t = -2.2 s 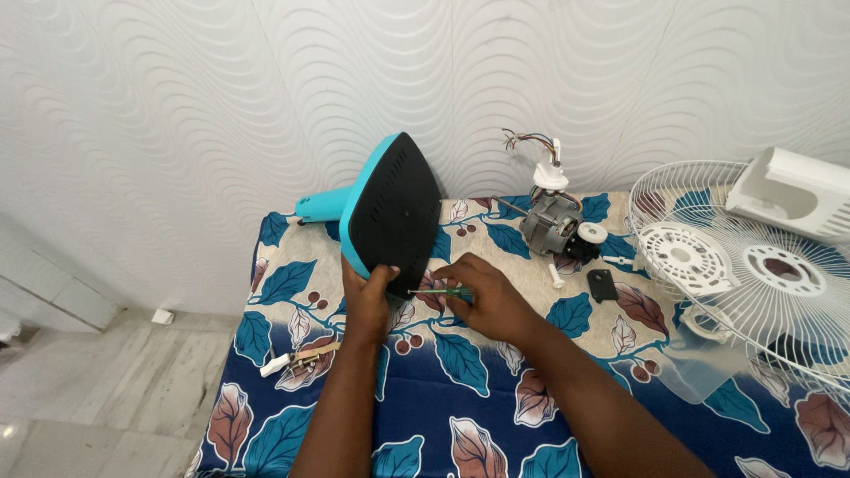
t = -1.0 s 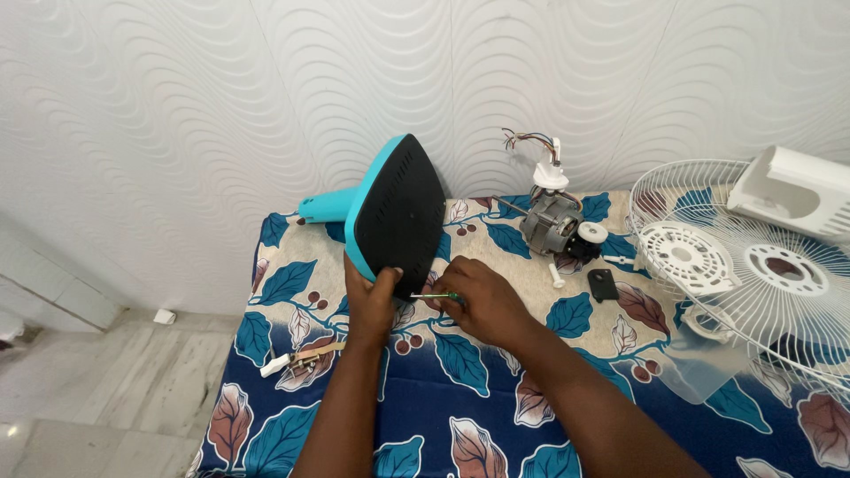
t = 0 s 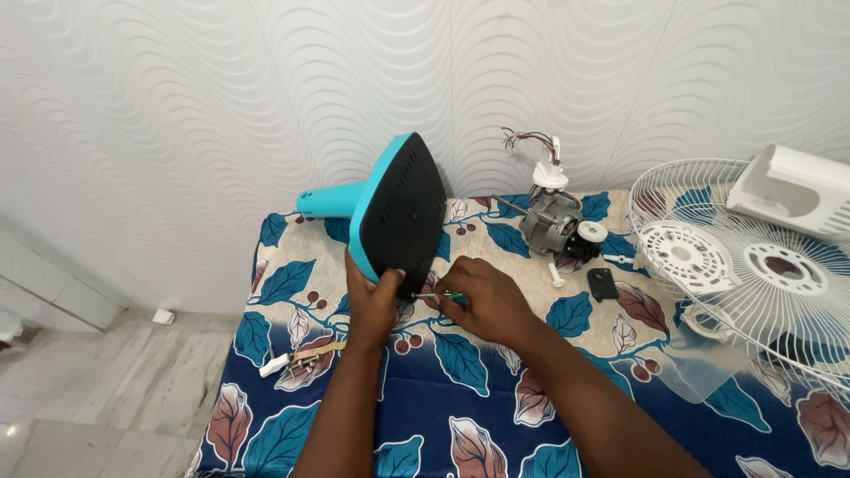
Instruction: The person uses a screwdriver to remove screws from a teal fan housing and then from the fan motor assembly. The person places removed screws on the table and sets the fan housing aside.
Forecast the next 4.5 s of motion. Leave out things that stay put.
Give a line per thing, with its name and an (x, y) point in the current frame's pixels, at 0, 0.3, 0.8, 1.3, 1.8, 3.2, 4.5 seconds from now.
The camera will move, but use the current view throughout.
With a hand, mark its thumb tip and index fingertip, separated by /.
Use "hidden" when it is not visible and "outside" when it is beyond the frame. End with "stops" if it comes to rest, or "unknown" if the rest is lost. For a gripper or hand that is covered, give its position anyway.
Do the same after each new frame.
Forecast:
green-handled screwdriver: (446, 295) (446, 295) (444, 296) (435, 297) (433, 297) (426, 291) (453, 282)

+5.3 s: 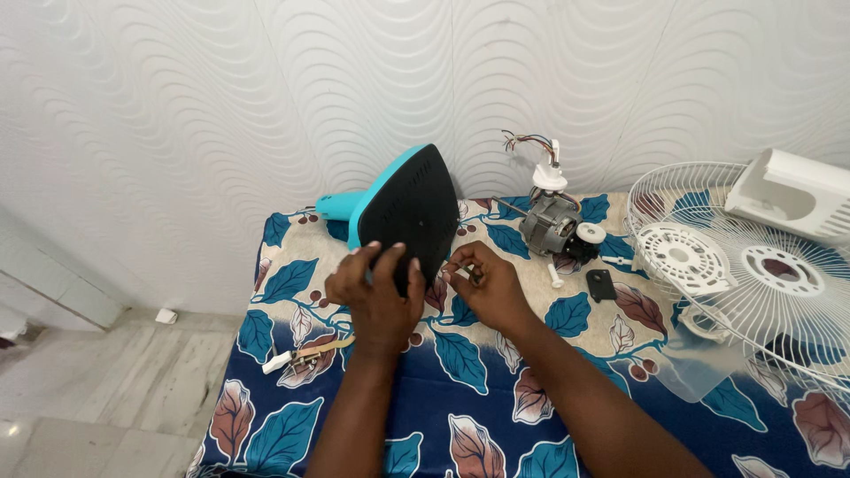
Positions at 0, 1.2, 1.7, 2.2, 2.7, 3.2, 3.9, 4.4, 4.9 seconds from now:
teal fan base with black bottom plate: (402, 216) (402, 216) (402, 216) (402, 216) (402, 216) (402, 216) (402, 216) (403, 222) (380, 248)
green-handled screwdriver: (466, 272) (471, 272) (469, 272) (467, 274) (468, 274) (467, 273) (468, 259) (469, 251) (474, 254)
left hand: (415, 263)/(395, 245) (439, 300)/(436, 289) (353, 343)/(350, 333) (292, 370)/(299, 357) (292, 370)/(297, 361) (305, 372)/(297, 352) (342, 335)/(325, 317) (410, 281)/(381, 268) (361, 273)/(339, 278)
right hand: (447, 279)/(453, 264) (451, 273)/(462, 254) (449, 275)/(458, 257) (447, 274)/(454, 256) (447, 276)/(455, 257) (447, 276)/(454, 257) (464, 270)/(454, 259) (459, 254)/(462, 229) (471, 261)/(478, 248)

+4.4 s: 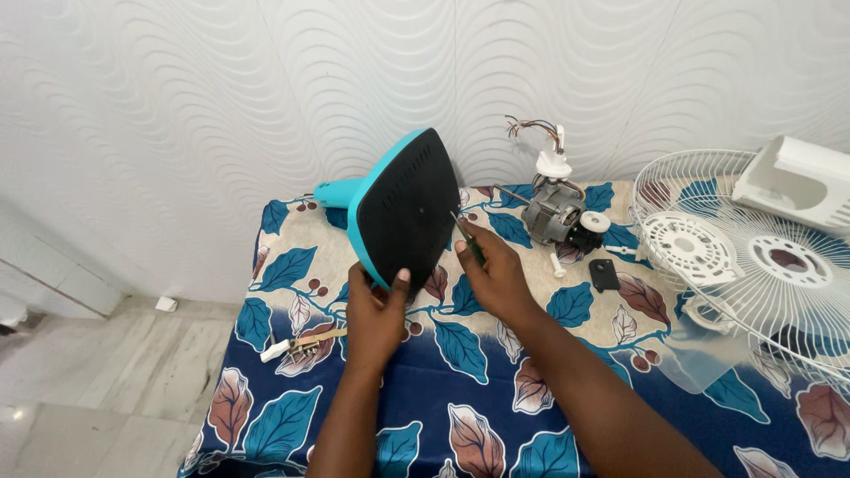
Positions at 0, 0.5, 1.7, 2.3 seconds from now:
teal fan base with black bottom plate: (402, 212) (380, 239) (375, 244) (374, 245)
left hand: (410, 272)/(381, 259) (360, 264)/(338, 269) (344, 264)/(350, 260) (340, 268)/(350, 258)
right hand: (460, 245)/(463, 220) (472, 252)/(478, 239) (482, 251)/(487, 254) (479, 252)/(485, 250)

